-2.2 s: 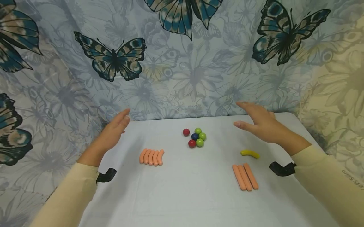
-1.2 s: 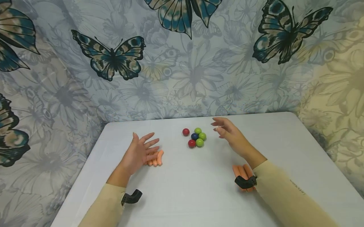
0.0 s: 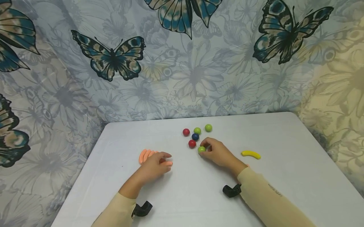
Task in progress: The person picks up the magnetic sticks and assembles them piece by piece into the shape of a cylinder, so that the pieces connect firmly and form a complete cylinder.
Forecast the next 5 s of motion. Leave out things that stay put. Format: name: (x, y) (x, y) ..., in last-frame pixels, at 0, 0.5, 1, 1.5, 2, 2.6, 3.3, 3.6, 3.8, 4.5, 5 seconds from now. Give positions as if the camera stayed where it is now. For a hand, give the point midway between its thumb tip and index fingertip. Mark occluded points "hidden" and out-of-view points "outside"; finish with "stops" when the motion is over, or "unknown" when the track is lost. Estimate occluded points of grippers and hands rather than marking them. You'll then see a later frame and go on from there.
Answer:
green magnetic ball: (202, 150) (205, 152) (204, 155) (199, 160) (200, 162) (201, 165) (206, 165) (207, 165) (209, 164) (211, 167) (212, 166)
curved peach magnetic stick: (168, 163) (171, 166) (180, 162) (188, 161) (190, 161) (190, 160) (195, 159) (197, 158) (197, 160) (201, 164) (201, 162)
left hand: (176, 162) (178, 168) (189, 162) (197, 161) (195, 162) (191, 160) (180, 141) (175, 125) (175, 120) (191, 129) (189, 133)
right hand: (205, 150) (208, 152) (207, 155) (203, 160) (203, 162) (204, 165) (209, 165) (210, 165) (211, 165) (209, 166) (208, 164)

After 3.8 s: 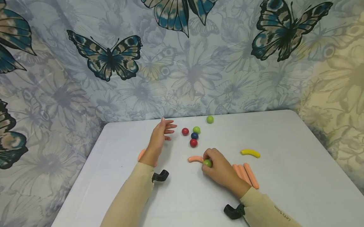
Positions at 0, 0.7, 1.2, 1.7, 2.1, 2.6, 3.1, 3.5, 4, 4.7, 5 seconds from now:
green magnetic ball: (208, 163) (210, 166) (211, 165) (208, 172) (207, 173) (206, 175) stops
red magnetic ball: (185, 131) (185, 131) (181, 132) (179, 141) (184, 152) (188, 157) (188, 159) (189, 161) (198, 156) stops
curved peach magnetic stick: (196, 159) (200, 163) (200, 161) (201, 158) (201, 157) (199, 159) (199, 161) (199, 162) (206, 160) stops
left hand: (174, 119) (190, 129) (188, 132) (186, 141) (191, 153) (195, 158) (195, 159) (193, 155) (168, 136) (151, 133) (155, 134)

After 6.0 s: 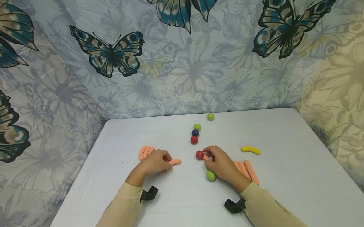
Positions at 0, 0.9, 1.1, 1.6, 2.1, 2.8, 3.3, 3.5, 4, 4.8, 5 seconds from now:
green magnetic ball: (212, 175) (213, 178) (213, 178) (214, 178) (212, 179) (215, 182) stops
green magnetic ball: (211, 117) (211, 117) (211, 117) (211, 117) (211, 117) (211, 117) (211, 117) (211, 117) (210, 117) (207, 124) (209, 124)
red magnetic ball: (200, 155) (199, 158) (200, 158) (202, 157) (206, 156) (211, 157) stops
curved peach magnetic stick: (175, 162) (189, 158) (190, 158) (191, 157) (193, 156) (199, 155) stops
red magnetic ball: (195, 140) (195, 140) (195, 140) (195, 140) (195, 140) (195, 140) (195, 140) (195, 140) (199, 136) (206, 132) (204, 134)
left hand: (176, 166) (191, 161) (191, 160) (192, 161) (184, 152) (188, 112) (205, 102) (213, 103) (218, 118) (216, 126) (218, 126)

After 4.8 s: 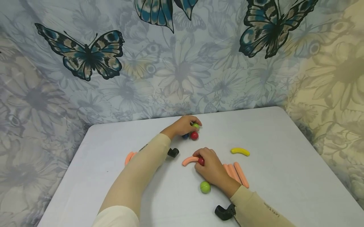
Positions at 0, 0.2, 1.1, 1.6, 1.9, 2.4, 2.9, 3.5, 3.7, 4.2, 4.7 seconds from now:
green magnetic ball: (205, 187) (205, 188) (199, 190) (199, 189) (199, 189) (196, 190) stops
green magnetic ball: (196, 126) (197, 127) (172, 134) (172, 156) (178, 161) (180, 162) stops
curved peach magnetic stick: (136, 162) (136, 162) (136, 162) (136, 162) (136, 162) (136, 162) (136, 162) (136, 162) (136, 162) (144, 162) (159, 161)
left hand: (205, 127) (206, 128) (180, 133) (180, 156) (185, 160) (187, 161) (164, 140) (138, 134) (139, 136) (151, 147) (162, 164)

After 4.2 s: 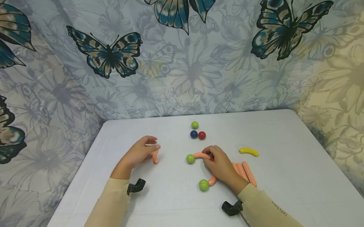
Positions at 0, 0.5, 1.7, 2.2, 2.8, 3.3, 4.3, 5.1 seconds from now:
green magnetic ball: (204, 185) (204, 184) (198, 177) (195, 171) (193, 170) (193, 169) (193, 168) (189, 168)
green magnetic ball: (191, 159) (191, 157) (183, 150) (180, 146) (182, 147) (184, 151) (185, 151) (184, 149)
red magnetic ball: (212, 159) (212, 159) (202, 154) (200, 151) (203, 151) stops
curved peach magnetic stick: (213, 180) (213, 180) hidden (202, 167) (201, 168) (201, 167) (201, 167) (198, 167)
curved peach magnetic stick: (202, 155) (203, 154) (194, 148) (191, 144) (193, 145) stops
curved peach magnetic stick: (155, 156) (170, 157) (174, 158) (175, 158) (179, 161) (182, 164) (183, 161) (181, 161)
left hand: (162, 142) (172, 160) (181, 156) (181, 153) (189, 147) (190, 151) (192, 158) (189, 149)
right hand: (208, 156) (209, 156) (205, 166) (201, 173) (199, 173) (200, 171) (201, 171) (206, 161)

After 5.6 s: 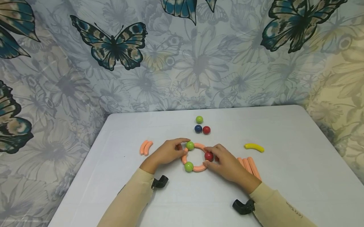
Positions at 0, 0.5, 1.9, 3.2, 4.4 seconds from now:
green magnetic ball: (189, 166) (189, 166) (187, 162) (186, 158) (186, 158)
green magnetic ball: (190, 146) (190, 146) (194, 144) (197, 142) (197, 142)
curved peach magnetic stick: (184, 156) (185, 156) (186, 151) (188, 148) (187, 147)
straight peach magnetic stick: (254, 169) (254, 169) (255, 170) (258, 154) (210, 134)
left hand: (194, 147) (194, 146) (194, 158) stops
right hand: (209, 157) (209, 156) (259, 154) (264, 147) (215, 132)

